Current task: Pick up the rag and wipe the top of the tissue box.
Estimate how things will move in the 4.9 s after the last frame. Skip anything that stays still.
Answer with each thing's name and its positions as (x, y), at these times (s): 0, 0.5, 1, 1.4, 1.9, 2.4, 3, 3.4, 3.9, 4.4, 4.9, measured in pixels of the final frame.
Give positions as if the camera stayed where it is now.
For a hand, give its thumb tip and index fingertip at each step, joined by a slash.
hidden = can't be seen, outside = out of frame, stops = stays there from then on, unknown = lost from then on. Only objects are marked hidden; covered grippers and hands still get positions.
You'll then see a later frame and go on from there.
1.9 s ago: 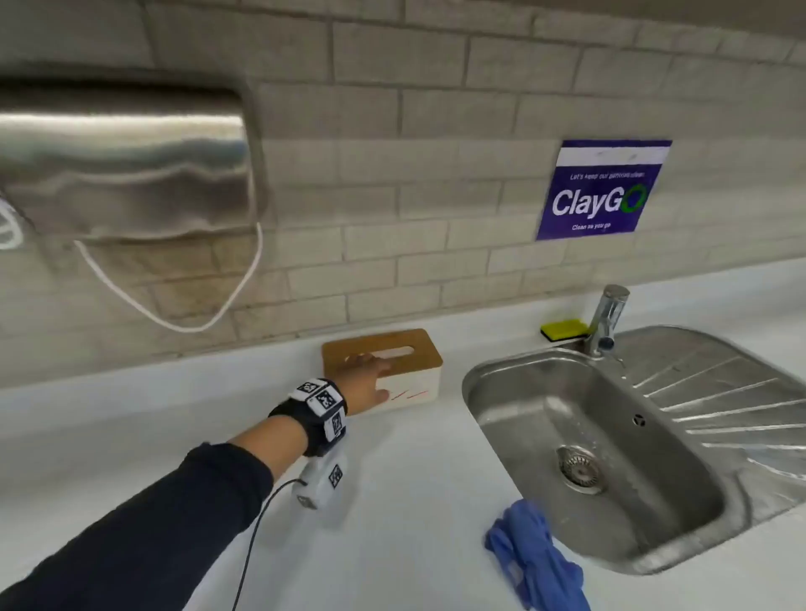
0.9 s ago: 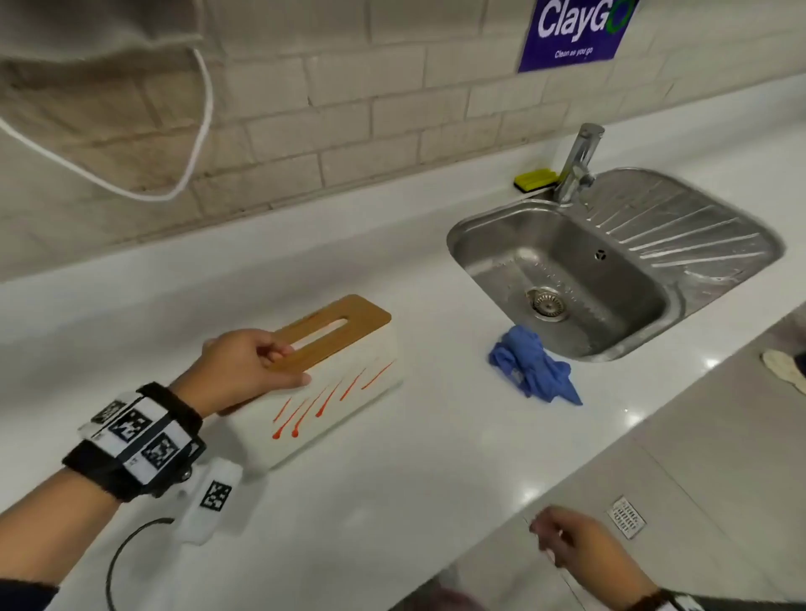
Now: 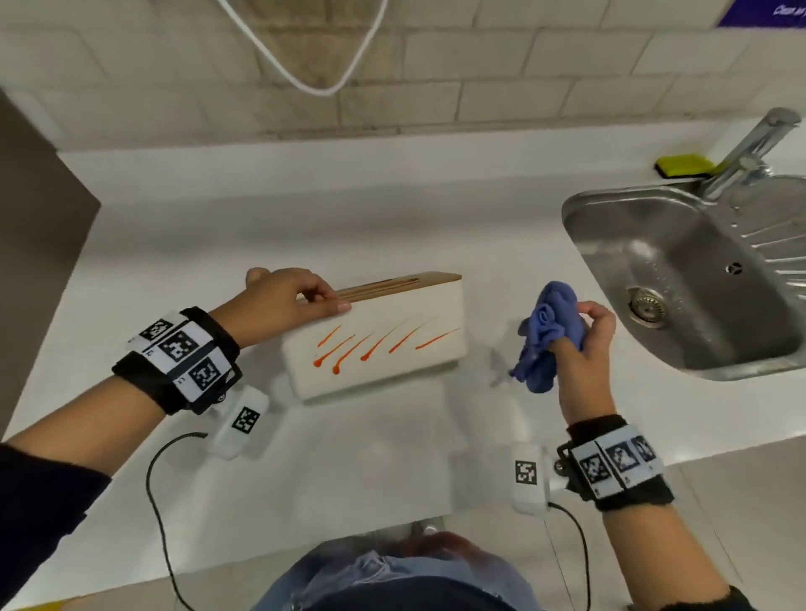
white tissue box with wooden lid: (374, 336) (365, 329) (393, 309) (386, 314) (371, 328) (373, 326) (374, 327) (374, 326) (374, 326) (362, 323) (371, 312)
blue rag: (548, 335) (438, 299) (355, 321) (322, 354) (467, 341) (508, 382) (469, 402) (464, 398) (471, 391) (435, 282) (307, 358)
left hand: (350, 305)/(340, 305) (347, 287)/(340, 300) (334, 280)/(335, 293) (343, 285)/(337, 296) (343, 292)/(336, 302) (340, 289)/(333, 302) (342, 289)/(334, 302) (341, 292)/(333, 303) (341, 288)/(334, 301) (340, 284)/(331, 297) (326, 253)/(335, 292)
right hand: (547, 333)/(568, 306) (408, 311)/(438, 276) (332, 330)/(336, 295) (304, 398)/(282, 377) (468, 363)/(451, 353) (497, 400)/(510, 322) (464, 439)/(489, 420) (481, 390)/(468, 361) (472, 377)/(478, 346) (434, 296)/(451, 265) (309, 373)/(277, 355)

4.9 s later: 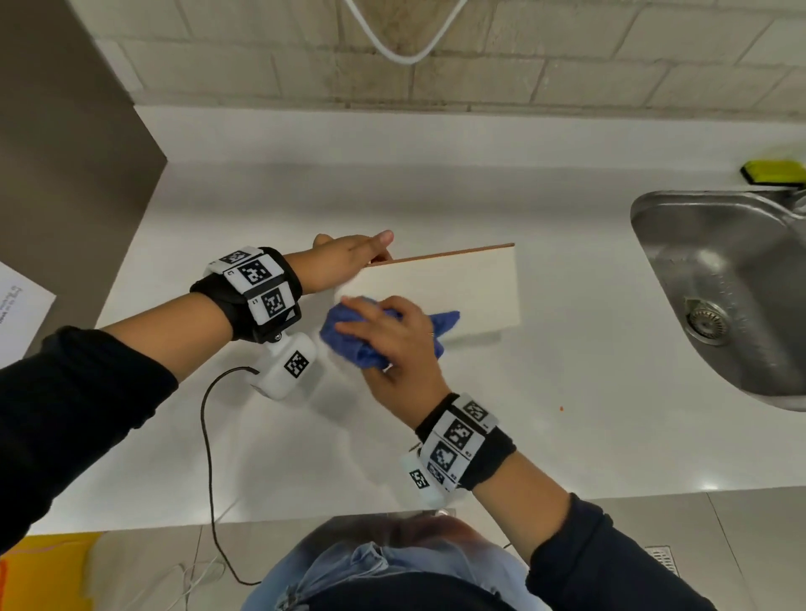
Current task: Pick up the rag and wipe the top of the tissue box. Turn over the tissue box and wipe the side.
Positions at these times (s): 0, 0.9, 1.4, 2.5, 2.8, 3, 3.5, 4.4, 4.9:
white tissue box with wooden lid: (431, 295) (434, 321) (419, 327) (394, 273) (396, 281) (387, 283) (394, 276) (420, 294) (416, 307)
blue rag: (368, 334) (582, 310) (584, 347) (498, 256) (458, 215) (424, 230) (435, 319) (488, 266) (452, 267)
left hand: (394, 229)/(395, 271) (415, 299)/(395, 292) (386, 364)/(379, 323) (360, 248)/(368, 241) (384, 234)/(383, 243) (377, 236)/(382, 240) (369, 224)/(381, 240) (398, 258)/(405, 256) (407, 257)/(412, 254)
right hand: (367, 349)/(339, 327) (586, 316)/(584, 292) (600, 328)/(610, 320) (493, 228)/(520, 199) (452, 215)/(452, 185) (419, 231)/(407, 202) (422, 310)/(409, 320) (519, 287)/(525, 204) (459, 285)/(449, 242)

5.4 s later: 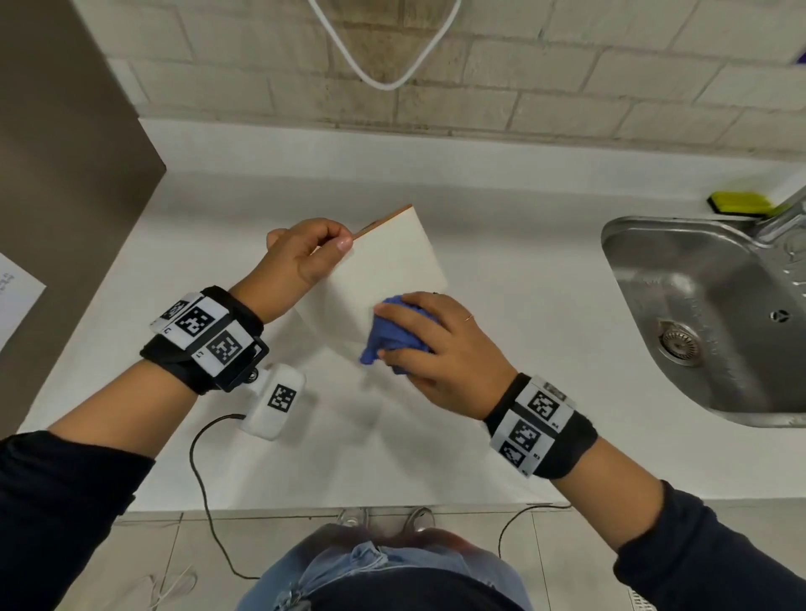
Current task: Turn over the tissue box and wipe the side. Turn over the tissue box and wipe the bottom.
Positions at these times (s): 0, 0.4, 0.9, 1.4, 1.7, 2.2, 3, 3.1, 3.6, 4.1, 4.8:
white tissue box with wooden lid: (374, 280) (363, 280) (363, 270) (346, 325) (313, 309) (305, 307) (363, 302) (361, 304) (344, 313) (338, 324) (347, 322)
blue rag: (394, 330) (434, 254) (429, 311) (491, 293) (455, 309) (414, 325) (325, 347) (327, 357) (441, 313) (397, 261) (435, 342)
left hand: (350, 233)/(364, 245) (340, 240)/(354, 253) (331, 230)/(343, 246) (325, 411)/(340, 355) (292, 394)/(281, 325) (319, 366)/(289, 324) (284, 310)/(305, 308) (282, 310)/(305, 310) (271, 311)/(291, 313) (275, 325)/(287, 316) (275, 324)/(289, 320)
right hand: (394, 345)/(384, 344) (443, 259)/(425, 250) (429, 318)/(418, 321) (501, 288)/(511, 284) (466, 303)/(473, 283) (414, 330)/(427, 293) (314, 353)/(312, 332) (320, 367)/(311, 344) (453, 306)/(442, 296) (398, 270)/(389, 252) (442, 334)/(432, 303)

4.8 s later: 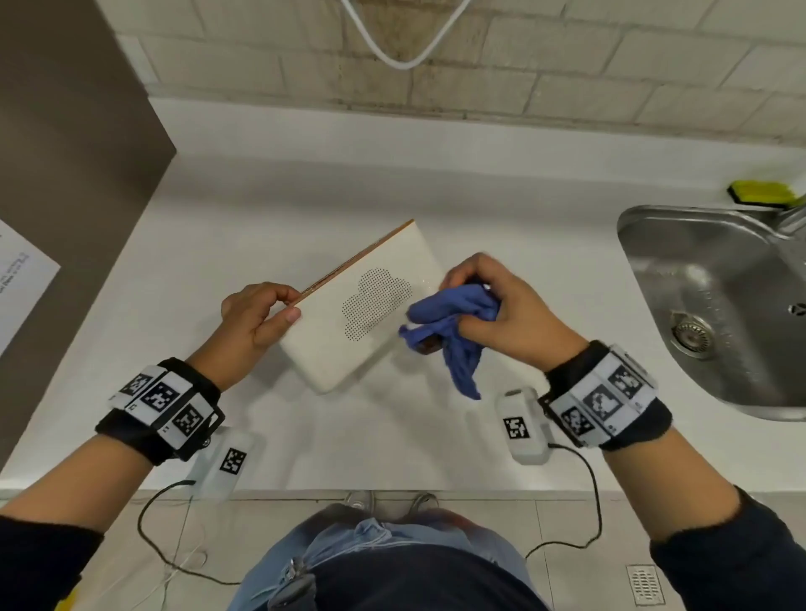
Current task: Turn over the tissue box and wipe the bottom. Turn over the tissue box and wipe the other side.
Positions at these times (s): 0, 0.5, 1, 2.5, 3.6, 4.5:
white tissue box with wooden lid: (363, 306) (365, 303) (354, 305) (301, 286) (315, 272) (310, 266)
blue rag: (452, 328) (333, 378) (439, 294) (497, 315) (360, 238) (386, 293)
left hand: (291, 307)/(304, 303) (303, 311)/(313, 304) (291, 305)/(302, 305) (404, 322)/(344, 286) (266, 240)/(287, 241) (249, 228)/(279, 231)
right hand: (460, 319)/(450, 288) (340, 372)/(315, 359) (451, 277)/(429, 263) (511, 271)/(488, 287) (349, 251)/(344, 204) (406, 308)/(375, 329)

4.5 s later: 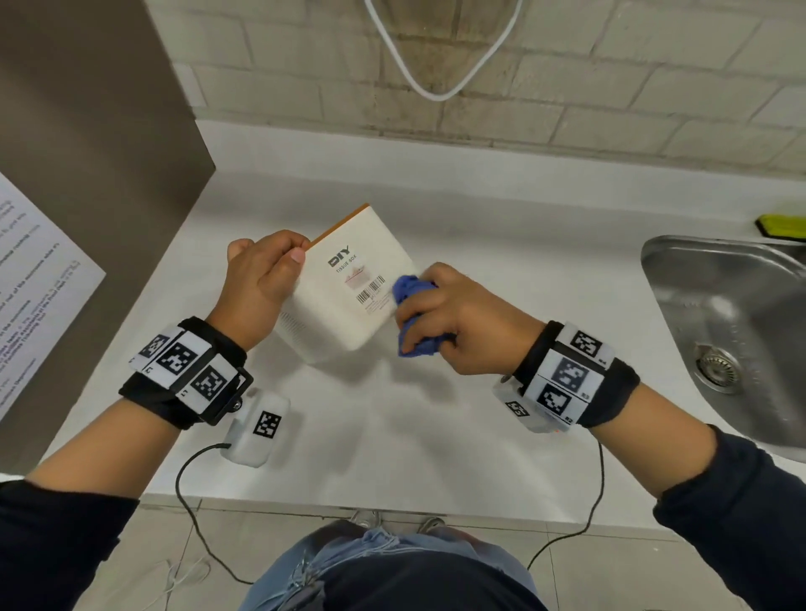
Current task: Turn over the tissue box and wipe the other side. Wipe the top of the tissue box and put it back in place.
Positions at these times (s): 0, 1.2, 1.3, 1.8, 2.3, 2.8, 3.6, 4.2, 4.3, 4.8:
white tissue box with wooden lid: (344, 285) (330, 283) (327, 279) (342, 283) (363, 308) (391, 333) (368, 324) (363, 324) (369, 325) (358, 330)
blue rag: (414, 314) (354, 273) (345, 299) (415, 283) (538, 347) (514, 379) (401, 331) (406, 358) (482, 346) (356, 269)
left hand: (292, 248)/(315, 250) (291, 247)/(314, 249) (285, 239)/(309, 247) (291, 247)/(316, 253) (441, 359)/(404, 327) (374, 368)/(331, 246) (327, 368)/(312, 251) (311, 371)/(298, 243) (312, 372)/(299, 244) (289, 371)/(280, 241)
right hand: (433, 330)/(402, 349) (360, 297)/(345, 254) (353, 312)/(326, 279) (407, 278)/(399, 272) (540, 332)/(555, 311) (505, 355)/(515, 342) (393, 342)/(400, 319) (406, 360)/(399, 368) (480, 350)/(475, 359) (363, 261)/(341, 264)

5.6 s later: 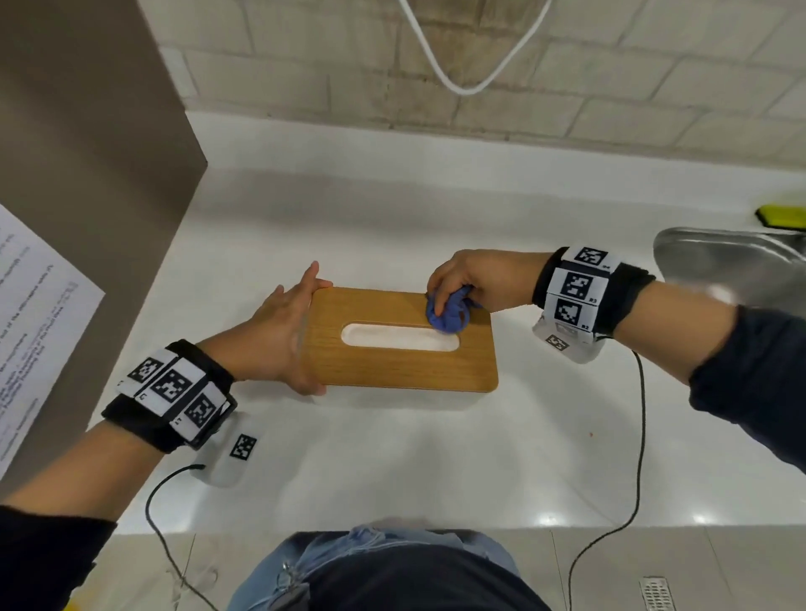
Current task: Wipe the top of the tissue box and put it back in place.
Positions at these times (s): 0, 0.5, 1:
blue rag: (448, 310) (538, 352) (675, 380)
left hand: (332, 394)/(317, 260) (330, 397)/(320, 260) (344, 389)/(337, 266)
right hand: (469, 300)/(436, 313) (552, 334)/(521, 325) (650, 405)/(675, 370)

